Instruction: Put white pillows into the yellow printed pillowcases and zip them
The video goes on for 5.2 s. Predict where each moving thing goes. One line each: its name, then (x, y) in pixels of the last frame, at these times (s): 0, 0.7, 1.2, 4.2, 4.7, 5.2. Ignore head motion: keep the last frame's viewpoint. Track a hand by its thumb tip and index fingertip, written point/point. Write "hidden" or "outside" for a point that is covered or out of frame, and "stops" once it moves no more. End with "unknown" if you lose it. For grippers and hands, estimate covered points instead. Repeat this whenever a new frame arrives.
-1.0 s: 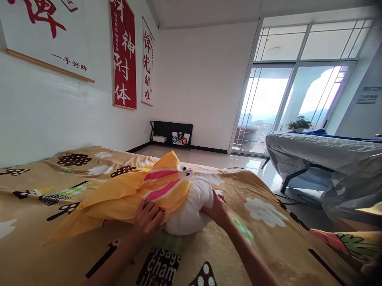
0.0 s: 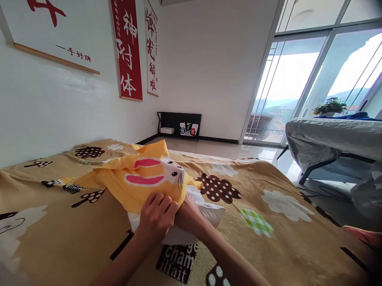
yellow pillowcase with rabbit print: (143, 176) (135, 188) (136, 190) (178, 168) (181, 169) (185, 171)
white pillow: (191, 214) (189, 220) (188, 222) hidden hidden (188, 228)
left hand: (170, 201)/(171, 213) (149, 215)/(153, 217) (152, 215)/(156, 224) (126, 154)/(123, 152) (169, 195)/(176, 191) (171, 197)/(178, 189)
right hand: (167, 211)/(165, 209) (164, 254)/(164, 211) (158, 242)/(153, 232) unknown

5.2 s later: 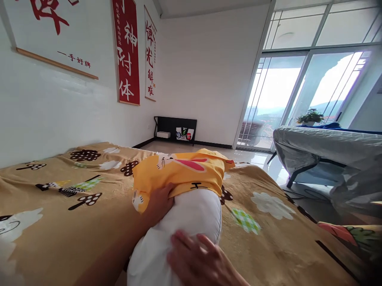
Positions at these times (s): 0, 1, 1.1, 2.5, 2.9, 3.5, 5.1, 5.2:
yellow pillowcase with rabbit print: (182, 173) (181, 169) (180, 169) (162, 167) (172, 168) (215, 160) (232, 177) (228, 162)
white pillow: (185, 222) (191, 207) (190, 207) (167, 199) (186, 199) (217, 191) hidden (237, 206)
left hand: (169, 197)/(176, 190) (171, 195)/(172, 202) (171, 195)/(171, 201) (144, 200)/(146, 200) (169, 200)/(172, 201) (203, 175)/(206, 169) (244, 219)/(237, 224) (210, 175)/(210, 185)
right hand: (181, 273)/(170, 261) (183, 197)/(183, 200) (183, 197)/(183, 200) (162, 232)/(151, 222) (163, 217)/(159, 220) (195, 198)/(198, 185) (213, 204)/(204, 206) (202, 200)/(196, 193)

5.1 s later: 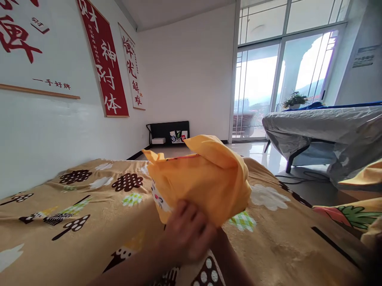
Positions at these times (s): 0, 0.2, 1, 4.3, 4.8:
yellow pillowcase with rabbit print: (200, 179) (193, 165) (160, 126) (177, 256) (169, 228)
white pillow: hidden (211, 208) (207, 173) (166, 215) (156, 195)
left hand: (209, 223)/(206, 229) (175, 181)/(178, 192) (145, 163)/(145, 195) (114, 228)/(116, 223) unknown
right hand: (188, 210)/(182, 213) (175, 207)/(172, 201) (169, 180)/(169, 183) (226, 210)/(224, 213) unknown

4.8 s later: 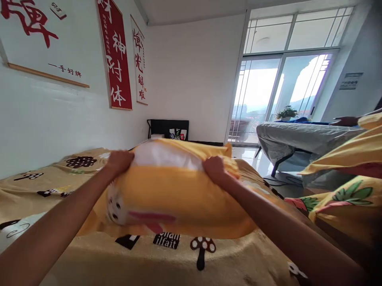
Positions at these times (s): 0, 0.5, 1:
yellow pillowcase with rabbit print: (180, 202) (176, 182) (176, 153)
white pillow: (170, 178) (164, 160) (169, 153)

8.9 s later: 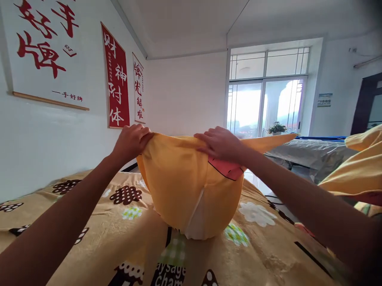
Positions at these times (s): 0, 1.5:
yellow pillowcase with rabbit print: (190, 181) (186, 162)
white pillow: (196, 218) (199, 206)
left hand: (153, 134)/(147, 140) (146, 78)/(135, 94)
right hand: (198, 148)/(198, 141) (229, 89)/(230, 93)

